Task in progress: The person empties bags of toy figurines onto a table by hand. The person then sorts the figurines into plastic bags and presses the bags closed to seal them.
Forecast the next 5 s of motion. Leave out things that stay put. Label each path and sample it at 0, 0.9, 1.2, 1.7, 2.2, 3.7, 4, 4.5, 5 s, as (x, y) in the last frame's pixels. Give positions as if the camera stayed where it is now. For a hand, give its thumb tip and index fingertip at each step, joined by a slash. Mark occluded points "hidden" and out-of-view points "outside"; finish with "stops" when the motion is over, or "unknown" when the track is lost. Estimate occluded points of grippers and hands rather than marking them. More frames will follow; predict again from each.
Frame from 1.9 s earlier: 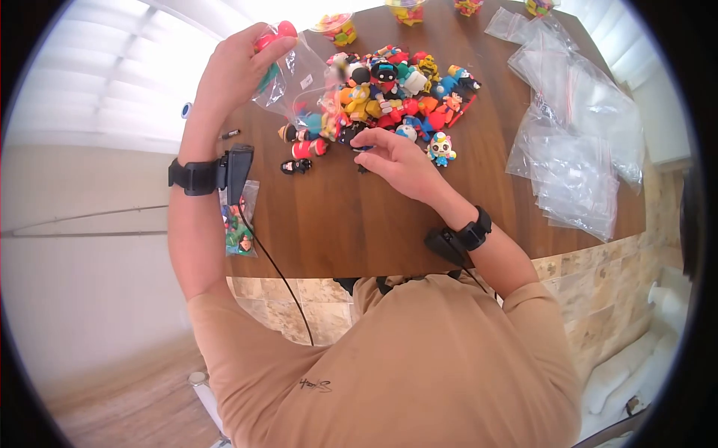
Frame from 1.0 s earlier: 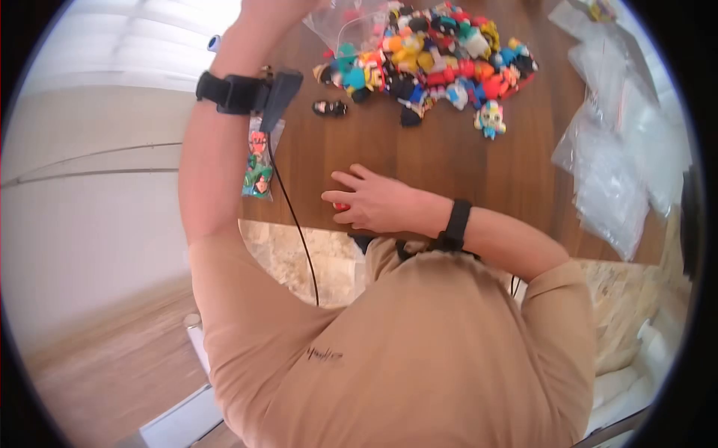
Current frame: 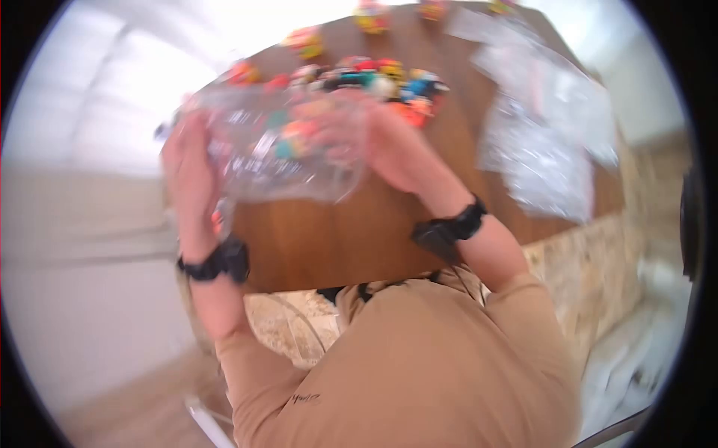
clear plastic zip bag: (286, 143) (525, 165) stops
clear zip bag for green and blue figurines: (215, 240) (215, 240) (215, 240) (221, 237) (324, 246) (328, 215) (319, 213) (315, 217) (279, 214)
left hand: (191, 113)/(218, 111) (301, 221)/(298, 212) (201, 240)/(174, 240) (229, 253)/(205, 250) (307, 273)/(300, 235) (315, 226)/(317, 227) (316, 225)/(318, 227) (285, 229)/(276, 215) (247, 225)/(264, 203)
right hand: (355, 99)/(327, 106) (555, 154)/(559, 127) (439, 181)/(434, 151) (402, 207)/(397, 176) (353, 235)/(345, 219) (363, 203)/(376, 207) (364, 203)/(378, 193) (341, 228)/(337, 228) (279, 216)/(278, 220)

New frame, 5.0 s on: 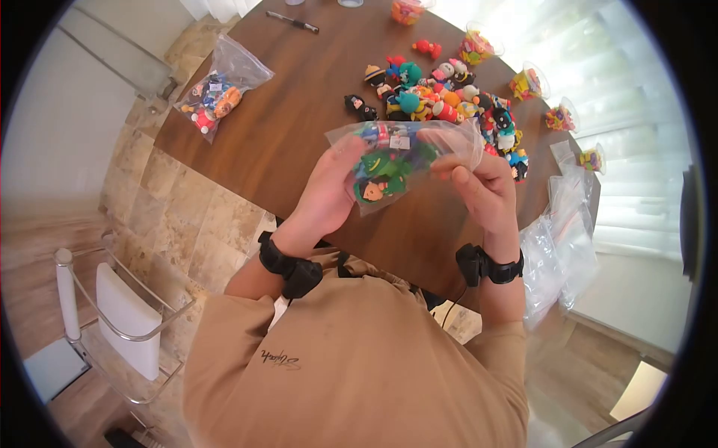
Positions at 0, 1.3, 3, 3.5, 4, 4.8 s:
clear zip bag for green and blue figurines: (399, 157) (450, 44) hidden hidden (452, 62) (532, 99)
left hand: (355, 135)/(380, 131) (532, 24)/(498, 6) unknown
right hand: (452, 175)/(433, 171) (463, 114)/(455, 99) unknown

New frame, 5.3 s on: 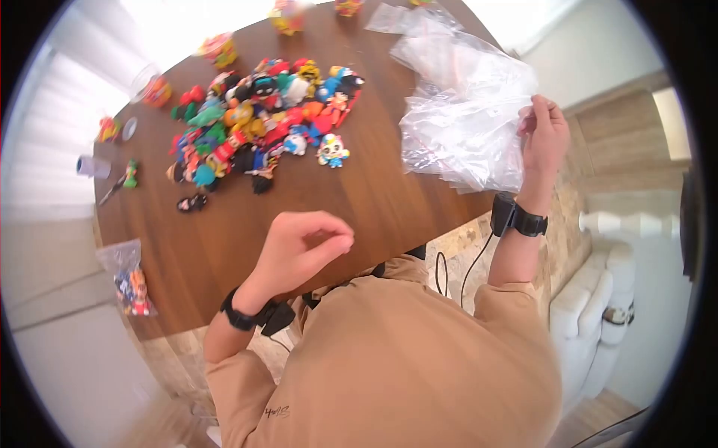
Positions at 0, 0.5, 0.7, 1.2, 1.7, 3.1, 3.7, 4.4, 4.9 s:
clear zip bag for green and blue figurines: (471, 132) (455, 145) stops
clear zip bag for assorted figurines: (128, 278) (128, 278) (128, 278) (130, 269) (202, 268) (189, 277) (192, 270) (192, 269) (202, 264)
round red figurine with white face: (140, 307) (140, 307) (140, 307) (149, 309) (196, 317) (173, 297) (178, 293) (176, 294) (182, 285)
left hand: (345, 242)/(348, 240) (259, 259)/(260, 249) (182, 267)/(172, 259) (142, 285)/(124, 279) (205, 297)/(183, 267) (201, 301)/(204, 300) (209, 301)/(212, 300) (205, 286)/(212, 292) (208, 286)/(210, 288)
right hand: (537, 98)/(530, 102) (540, 142)/(548, 131) (467, 138)/(472, 110) (366, 171)/(357, 139) (218, 256)/(215, 237) (202, 293)/(214, 295) (214, 298)/(221, 294) (207, 279)/(219, 285) (235, 239)/(248, 234)

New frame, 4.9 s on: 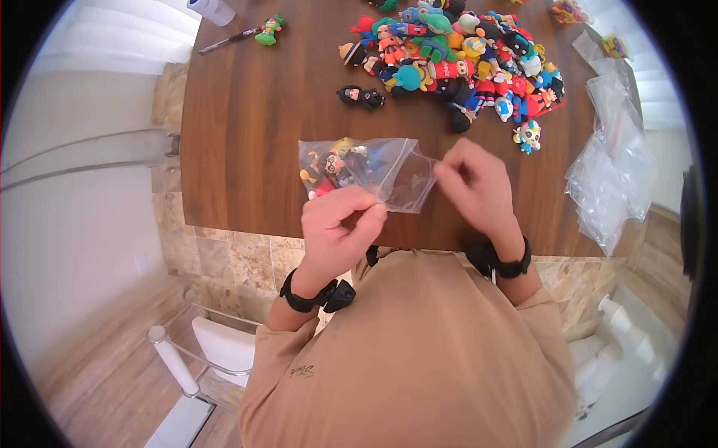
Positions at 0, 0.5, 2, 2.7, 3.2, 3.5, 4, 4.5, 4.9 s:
clear zip bag for assorted figurines: (361, 174) (352, 169) (504, 1) (472, 1) (478, 5) (486, 9) (500, 16) (477, 15) (471, 11)
round red figurine with white face: (324, 189) (335, 200) hidden hidden hidden outside outside (465, 3) (453, 6)
left hand: (378, 208)/(379, 212) (293, 180)/(284, 163) unknown
right hand: (432, 170)/(441, 170) (362, 198)/(355, 193) (518, 80)/(509, 60) (483, 94)/(496, 67) stops

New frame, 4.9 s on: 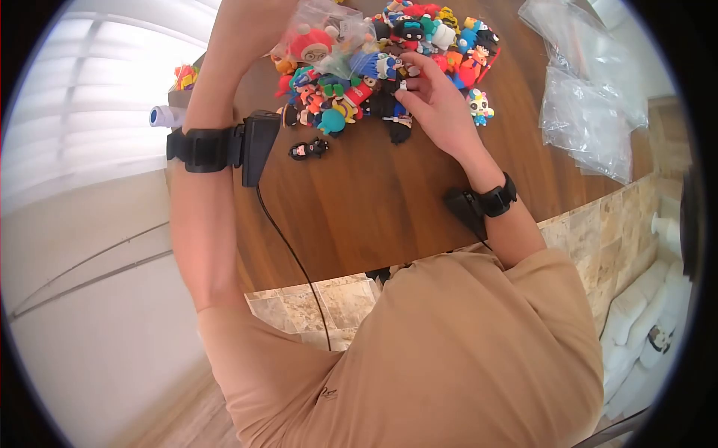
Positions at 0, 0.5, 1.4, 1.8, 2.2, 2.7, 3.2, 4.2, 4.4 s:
clear zip bag for assorted figurines: (329, 37) (336, 32) (341, 30) (355, 50) (352, 48) (337, 40) (323, 43) outside (327, 13)
round red figurine with white face: (312, 45) (328, 43) (319, 49) (339, 71) (337, 70) (308, 68) (319, 56) outside (294, 15)
left hand: outside/(288, 1) (274, 5)/(294, 7) (301, 29)/(322, 44) (303, 52)/(340, 61) (300, 31)/(332, 43) (279, 39)/(305, 53) (281, 40)/(310, 39) outside outside
right hand: (398, 95)/(402, 60) (399, 92)/(408, 61) (411, 79)/(407, 51) (400, 44)/(391, 49) (379, 38)/(363, 33) (389, 23)/(396, 24) (375, 40)/(368, 34) outside (301, 8)/outside

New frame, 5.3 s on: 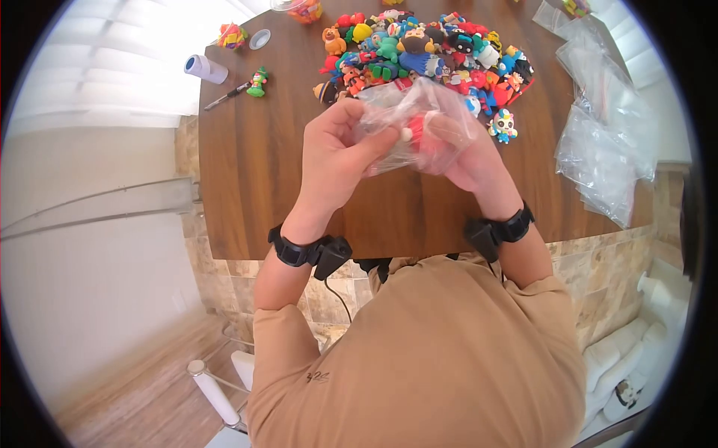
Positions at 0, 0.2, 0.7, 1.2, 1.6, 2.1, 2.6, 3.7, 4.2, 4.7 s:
clear zip bag for assorted figurines: (409, 125) (399, 139) (412, 161) (348, 188) (351, 182) (351, 179) (346, 181) (361, 186) (330, 177) (349, 189)
round red figurine with white face: (424, 132) (408, 143) (432, 164) (495, 175) (490, 167) (504, 153) (515, 147) (391, 182) (349, 185) (309, 189)
left hand: (393, 128)/(383, 118) (373, 142)/(360, 130) (385, 153)/(377, 145) (322, 187)/(297, 158) (368, 202)/(354, 179) (365, 189)/(357, 182) (353, 189)/(350, 184) (386, 195)/(385, 186) (296, 195)/(291, 188) (366, 190)/(361, 181)
right hand: (430, 110)/(409, 88) (425, 136)/(401, 109) (432, 169)/(423, 150) (488, 198)/(478, 152) (491, 189)/(470, 153) (511, 143)/(485, 142) (530, 127)/(498, 148) (417, 197)/(403, 162) (363, 215)/(357, 211) (454, 168)/(455, 154)

